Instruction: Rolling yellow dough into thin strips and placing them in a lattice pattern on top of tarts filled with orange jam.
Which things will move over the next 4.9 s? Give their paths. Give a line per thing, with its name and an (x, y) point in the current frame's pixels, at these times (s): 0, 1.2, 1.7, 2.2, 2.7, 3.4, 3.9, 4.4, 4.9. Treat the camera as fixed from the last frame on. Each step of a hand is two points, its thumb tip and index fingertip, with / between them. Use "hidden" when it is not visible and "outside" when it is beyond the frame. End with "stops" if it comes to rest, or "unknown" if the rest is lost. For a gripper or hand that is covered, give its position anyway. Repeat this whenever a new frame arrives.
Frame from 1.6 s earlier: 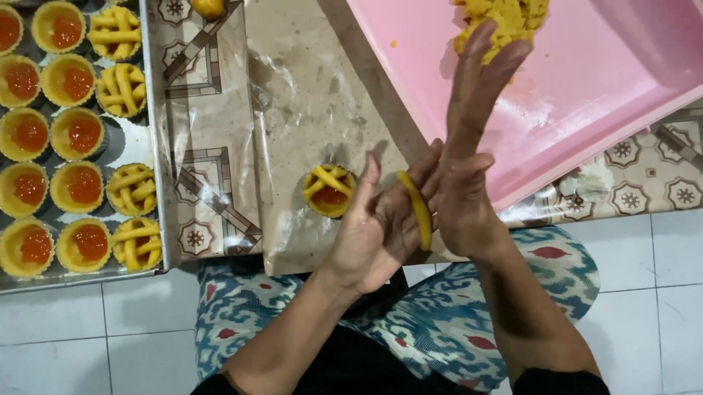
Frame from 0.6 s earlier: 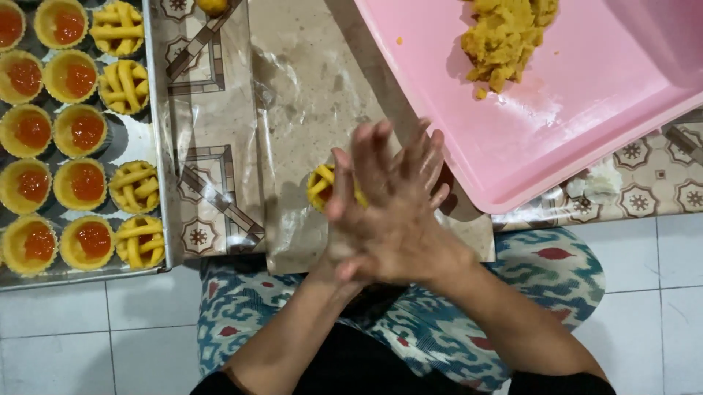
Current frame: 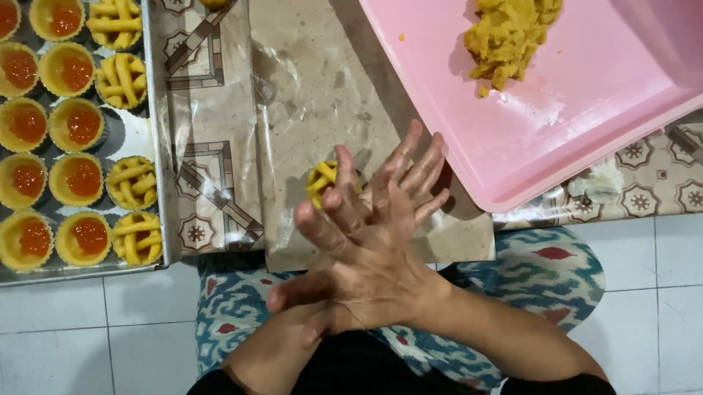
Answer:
yellow dough strip: hidden hidden hidden (375, 226) (381, 215) (377, 213) (375, 212) (316, 189) (315, 188)
left hand: (353, 179)/(395, 126) (329, 170)/(382, 116) (328, 167)/(394, 136) (330, 139)/(411, 128) (353, 166)/(410, 125) (354, 163)/(430, 158) (328, 133)/(427, 125) (239, 123)/(318, 70) (216, 126)/(286, 64)
right hand: (304, 326)/(269, 262) (326, 286)/(291, 222) (357, 212)/(367, 124) (376, 192)/(370, 135) (421, 160)/(408, 81) (340, 302)/(352, 190) (445, 143)/(469, 45) (394, 152)/(367, 156) (366, 220)/(360, 190)

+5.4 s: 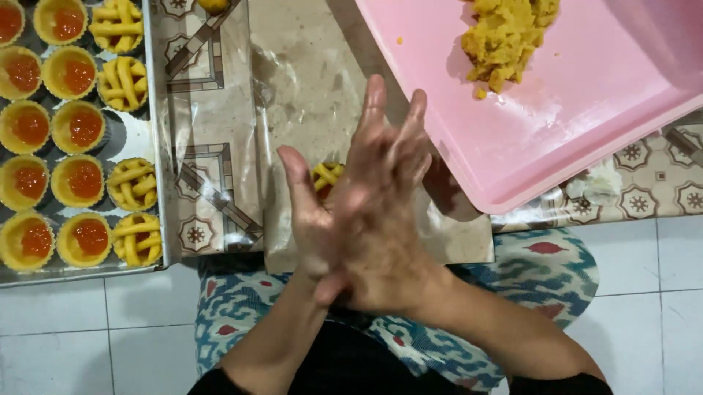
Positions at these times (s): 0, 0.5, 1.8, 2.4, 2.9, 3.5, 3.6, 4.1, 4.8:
yellow dough strip: (332, 198) (347, 207) (359, 212) (408, 178) (382, 177) (348, 197) (349, 199) (346, 209) (343, 216)
jam tart with partial lattice: (327, 181) (327, 181) hidden (339, 193) (319, 224) stops
left hand: (280, 188)/(357, 131) (273, 152)/(366, 114) (264, 149)/(349, 94) (337, 130)/(336, 171) (312, 170)/(316, 166) (332, 192)/(334, 194) (335, 196)/(336, 196) (330, 196)/(335, 197) (313, 207)/(318, 207)
right hand: (275, 159)/(355, 77) (333, 277)/(320, 202) (380, 231)/(377, 209) (406, 191)/(410, 175) (380, 191)/(385, 175) (364, 232)/(370, 213) (366, 229)/(370, 214) (352, 238)/(361, 232) (353, 228)/(360, 222)

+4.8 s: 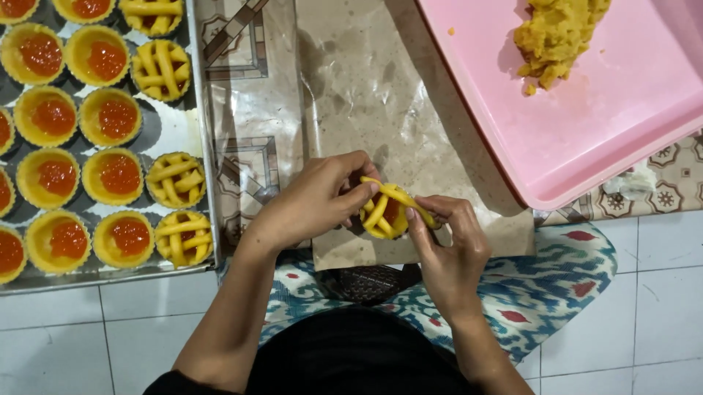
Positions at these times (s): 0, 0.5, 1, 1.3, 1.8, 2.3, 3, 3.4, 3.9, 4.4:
yellow dough strip: (400, 196) (389, 203) (392, 201) (395, 202) (398, 203) (402, 202) (401, 199) (400, 200) (379, 164) (379, 164)
left hand: (373, 188)/(373, 188) (362, 183)/(363, 184) (367, 181)/(366, 184) (374, 181)/(369, 182) (375, 184)/(368, 181) (369, 177)/(368, 179) (365, 179)/(361, 184) (358, 179)/(357, 186) (356, 173)/(356, 183) (350, 187)/(352, 191)
right hand: (409, 209)/(418, 203) (396, 216)/(405, 204) (402, 220)/(410, 204) (405, 219)/(412, 205) (404, 218)/(412, 206) (406, 218)/(416, 206) (422, 220)/(439, 207) (423, 217)/(438, 200) (418, 217)/(440, 194) (416, 217)/(435, 189)

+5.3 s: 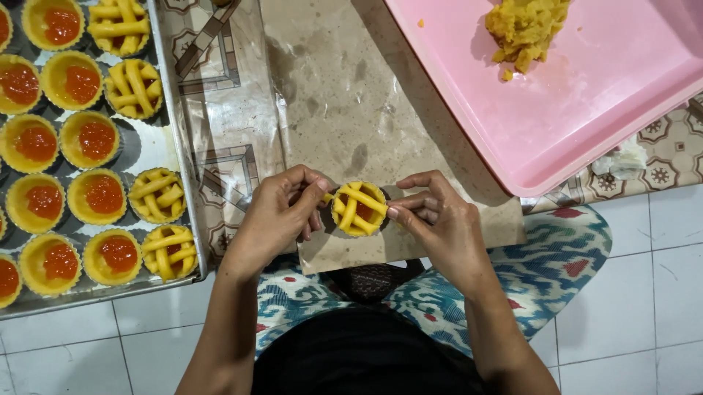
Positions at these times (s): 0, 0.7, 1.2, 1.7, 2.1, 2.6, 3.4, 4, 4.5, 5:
yellow dough strip: hidden hidden hidden hidden (534, 18) (472, 66) (524, 151) (554, 165) (460, 157) hidden
yellow dough offcut: (326, 197) (397, 105) hidden hidden hidden hidden hidden hidden hidden hidden
left hand: (321, 186)/(330, 193) (385, 136)/(386, 94) (460, 130)/(485, 49) (593, 3)/outside (483, 39)/(510, 11) (450, 11)/outside (466, 114)/(516, 26) (524, 128)/(563, 36) (425, 90)/(484, 21) (418, 158)/(426, 48)
right hand: (394, 208)/(404, 184) (408, 137)/(421, 87) outside (524, 21)/outside (543, 16)/outside (489, 68)/(492, 30) (607, 111)/outside (568, 268)/(663, 139) (527, 188)/(623, 42) (446, 239)/(509, 112)

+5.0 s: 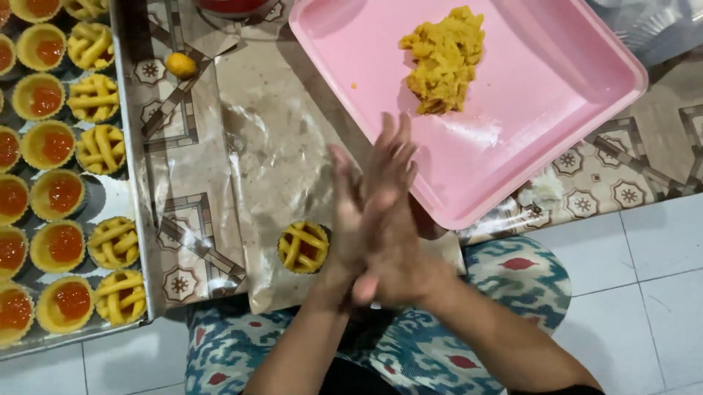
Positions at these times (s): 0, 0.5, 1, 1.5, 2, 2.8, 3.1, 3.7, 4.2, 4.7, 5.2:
yellow dough strip: hidden hidden hidden hidden hidden hidden (393, 207) (359, 202) (394, 203) (369, 187) (408, 206)
left hand: (356, 210)/(365, 131) (338, 156)/(392, 117) (332, 144)/(403, 113) (329, 140)/(405, 107) (343, 172)/(385, 125) (344, 167)/(388, 144) (361, 158)/(402, 140) (353, 177)/(389, 142) (346, 141)/(424, 140) (348, 162)/(384, 140) (359, 137)/(424, 170)
right hand: (375, 270)/(393, 173) (335, 288)/(343, 208) (338, 355)/(329, 264) (317, 342)/(299, 311) (330, 293)/(315, 237) (354, 252)/(352, 176) (429, 195)/(446, 91) (331, 258)/(337, 174) (462, 169)/(445, 75) (359, 220)/(350, 143) (383, 183)/(385, 162)

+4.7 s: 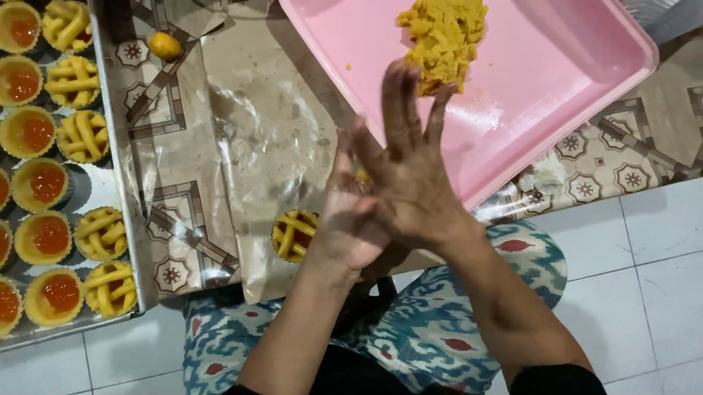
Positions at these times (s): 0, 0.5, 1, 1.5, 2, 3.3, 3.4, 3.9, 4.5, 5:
yellow dough strip: (364, 176) (404, 194) (389, 197) (389, 178) hidden hidden hidden hidden hidden hidden
small yellow dough bit: hidden hidden (416, 130) (429, 117) (443, 102) (443, 102) (443, 102) (443, 102) (443, 102) hidden
left hand: (340, 150)/(378, 126) (351, 123)/(421, 155) (399, 157)/(423, 179) (377, 140)/(417, 131) (316, 243)/(344, 131) (344, 144)/(405, 132) (331, 149)/(388, 108) (302, 256)/(337, 147) (335, 154)/(375, 111) (342, 135)/(411, 113)
right hand: (354, 210)/(341, 129) (378, 171)/(380, 149) (405, 152)/(403, 114) (442, 95)/(456, 71) (381, 182)/(408, 77) (386, 204)/(394, 116) (325, 277)/(302, 212) (317, 305)/(290, 251) (304, 168)/(369, 131) (372, 202)/(382, 114)

